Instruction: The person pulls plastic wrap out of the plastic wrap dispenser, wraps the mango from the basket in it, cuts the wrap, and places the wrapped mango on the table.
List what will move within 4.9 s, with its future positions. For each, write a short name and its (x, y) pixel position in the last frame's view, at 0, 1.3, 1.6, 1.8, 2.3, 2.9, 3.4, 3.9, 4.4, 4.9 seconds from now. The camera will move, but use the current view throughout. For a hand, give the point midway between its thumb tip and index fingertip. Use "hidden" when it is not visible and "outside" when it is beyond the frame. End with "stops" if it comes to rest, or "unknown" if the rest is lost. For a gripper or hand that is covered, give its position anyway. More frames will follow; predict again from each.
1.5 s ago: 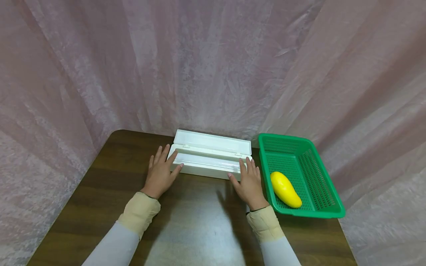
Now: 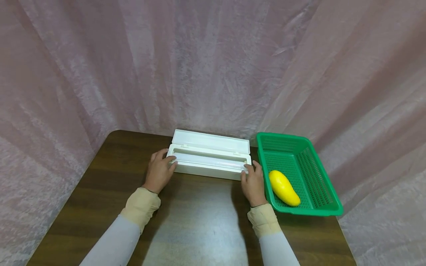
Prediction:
left hand: (175, 160) (174, 158) (174, 157) (174, 156) (174, 156) (174, 153) (174, 151) (174, 150) stops
right hand: (242, 168) (242, 167) (243, 167) (243, 166) (243, 165) (244, 163) (245, 162) (246, 160) stops

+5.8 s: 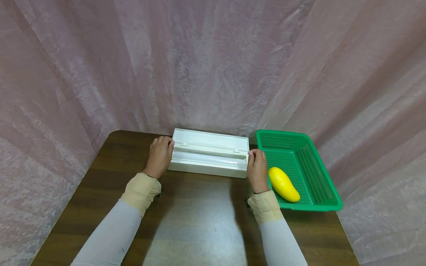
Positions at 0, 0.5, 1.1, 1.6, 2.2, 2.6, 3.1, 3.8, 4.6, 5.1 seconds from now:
left hand: (172, 143) (172, 141) (171, 139) (170, 138) (170, 137) (170, 136) (170, 135) (169, 133) (168, 133) (166, 143)
right hand: (248, 153) (249, 151) (250, 149) (251, 147) (253, 144) (254, 142) (255, 140) (257, 139) (260, 141) (262, 153)

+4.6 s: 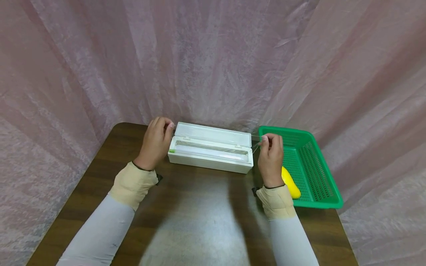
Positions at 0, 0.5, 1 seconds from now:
clear plastic wrap sheet: (215, 143) (214, 149) (212, 161)
left hand: (171, 125) (168, 135) (166, 159)
right hand: (262, 137) (263, 148) (260, 173)

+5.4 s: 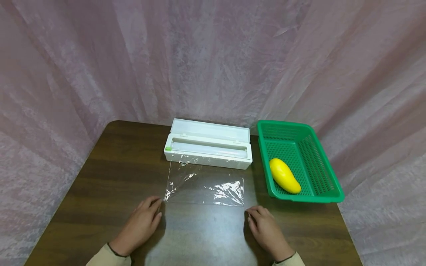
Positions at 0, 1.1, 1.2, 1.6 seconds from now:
left hand: (161, 205) (166, 195) stops
right hand: (246, 214) (268, 189) (272, 187) (282, 181)

